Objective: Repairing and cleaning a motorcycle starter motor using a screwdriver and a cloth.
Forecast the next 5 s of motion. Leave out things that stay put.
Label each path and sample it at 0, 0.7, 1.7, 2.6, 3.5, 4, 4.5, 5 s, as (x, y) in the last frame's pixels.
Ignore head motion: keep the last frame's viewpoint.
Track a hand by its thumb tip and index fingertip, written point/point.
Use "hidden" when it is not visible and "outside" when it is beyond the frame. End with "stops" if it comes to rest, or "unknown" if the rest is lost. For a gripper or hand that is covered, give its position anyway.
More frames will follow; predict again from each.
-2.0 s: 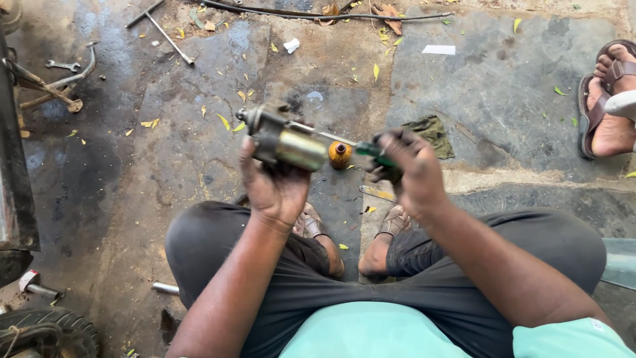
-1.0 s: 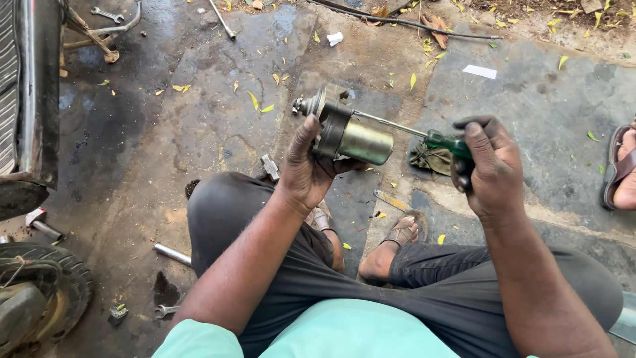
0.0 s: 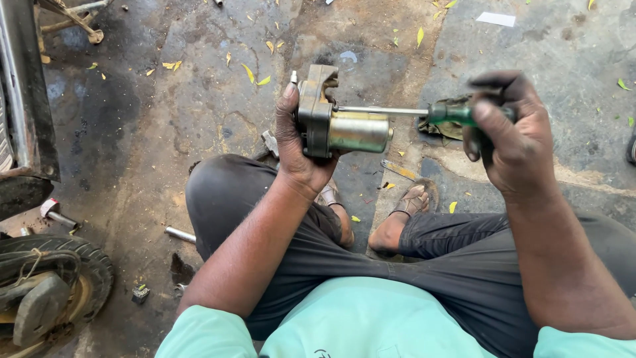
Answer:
metal starter motor: (338, 123) (339, 124) (331, 119) (330, 117) (325, 115) (322, 114) stops
green-handled screwdriver: (427, 112) (425, 111) (420, 109) (420, 110) (422, 116) (405, 135) stops
left hand: (288, 91)/(326, 85) (289, 95)/(324, 85) (287, 92)/(319, 84) (287, 89)/(320, 83) (278, 88)/(310, 83) (272, 87)/(311, 87) stops
right hand: (487, 99)/(472, 96) (478, 116)/(479, 79) (472, 95)/(470, 85) (480, 90)/(475, 76) (465, 116)/(461, 111) (444, 131)/(441, 126) stops

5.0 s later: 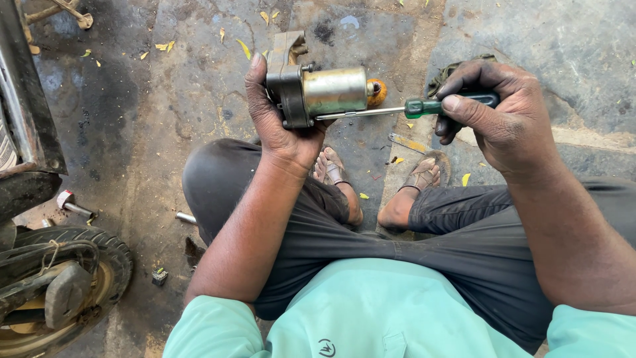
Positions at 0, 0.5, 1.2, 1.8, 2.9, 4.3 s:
green-handled screwdriver: (405, 108) (410, 109) (424, 103) (436, 98) (417, 110) (379, 127)
left hand: (253, 65)/(297, 58) (251, 64)/(293, 55) (245, 67)/(290, 56) (240, 66)/(285, 54) (253, 66)/(295, 57) (250, 48)/(284, 37)
right hand: (449, 103)/(444, 96) (454, 103)/(450, 95) (468, 96)/(467, 95) (481, 89)/(481, 91) (461, 95)/(461, 96) (395, 147)/(383, 118)

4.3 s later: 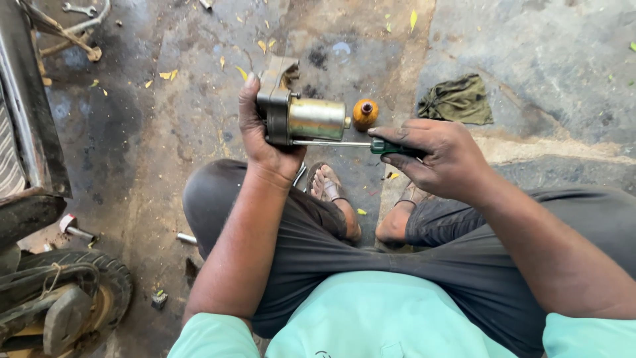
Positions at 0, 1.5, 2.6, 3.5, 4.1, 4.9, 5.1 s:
metal starter motor: (298, 112) (281, 106) (282, 106) (281, 104) (272, 103) (273, 98) (278, 101)
green-handled screwdriver: (371, 145) (358, 142) (357, 145) (357, 146) (350, 144) (355, 123) (356, 126)
left hand: (249, 79)/(280, 68) (230, 81)/(263, 71) (230, 76)/(263, 68) (232, 72)/(268, 64) (218, 76)/(251, 64) (216, 78)/(249, 66) (222, 79)/(255, 67)
right hand: (386, 163)/(373, 136) (377, 161)/(365, 135) (374, 157)/(356, 130) (392, 148)/(364, 128) (374, 156)/(364, 127) (390, 121)/(395, 106) (394, 114)/(398, 92)

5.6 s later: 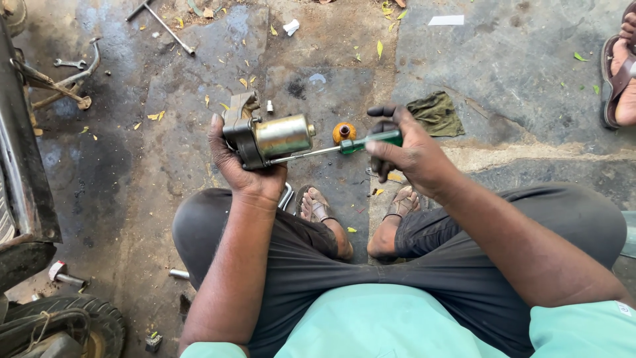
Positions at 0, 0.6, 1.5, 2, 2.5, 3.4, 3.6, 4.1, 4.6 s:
right hand: (373, 145)/(373, 117) (373, 141)/(370, 114) (374, 136)/(372, 117) (376, 131)/(372, 114) (377, 131)/(372, 119) (374, 145)/(382, 108) (374, 139)/(378, 112) stops

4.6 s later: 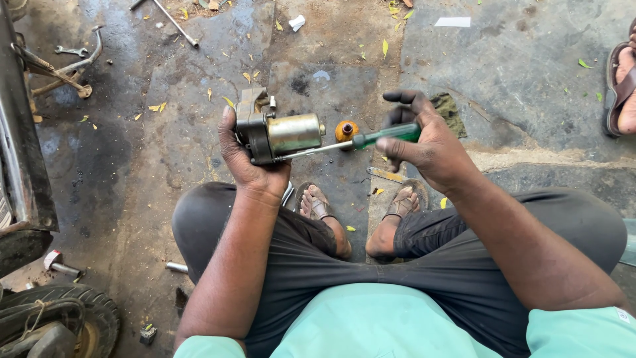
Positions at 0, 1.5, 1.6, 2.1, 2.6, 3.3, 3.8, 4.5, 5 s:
metal starter motor: (276, 130) (279, 133) (279, 133) (276, 131) (293, 140) (333, 166) (341, 174) (347, 173) (337, 177)
green-handled screwdriver: (352, 142) (352, 147) (352, 147) (351, 154) (381, 161) (343, 210) (403, 147) (381, 160) (387, 150)
left hand: (227, 113)/(253, 103) (229, 115)/(254, 105) (229, 115)/(254, 104) (226, 115)/(252, 105) (246, 119)/(273, 110) (304, 136)/(323, 135) (312, 138)/(333, 135) (328, 140)/(347, 145) (319, 138)/(337, 142)
right hand: (380, 139)/(383, 107) (381, 136)/(381, 115) (380, 145)/(383, 112) (372, 164)/(371, 150) (381, 178)/(378, 164) (344, 201)/(345, 187) (382, 152)/(376, 147) (365, 169)/(367, 164) (384, 163)/(388, 157)

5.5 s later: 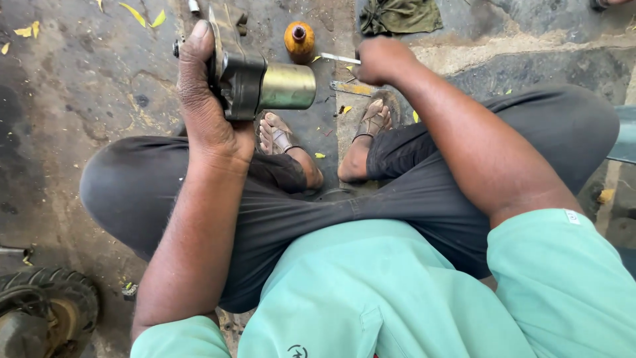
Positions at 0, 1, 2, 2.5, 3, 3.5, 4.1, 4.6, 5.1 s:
metal starter motor: (253, 80) (262, 58) (261, 68) (230, 50) (230, 48) (227, 47) (233, 49) stops
green-handled screwdriver: (350, 61) (322, 9) (303, 83) (317, 44) (313, 57) (318, 57) (311, 52) (305, 36) (299, 7)
left hand: (197, 34)/(219, 23) (194, 27)/(255, 25) (226, 44)/(229, 31) (177, 41)/(186, 17) (163, 40)/(183, 23) (168, 38)/(184, 24) (185, 39)/(190, 30) (168, 35)/(192, 28) (165, 35)/(189, 28)
right hand: (361, 72)/(367, 66) (294, 78)/(297, 44) (277, 106)/(283, 54) (343, 70)/(316, 34) (332, 77)/(301, 40) (336, 72)/(312, 41) (318, 68)/(298, 34) (346, 18)/(340, 23) (336, 17)/outside

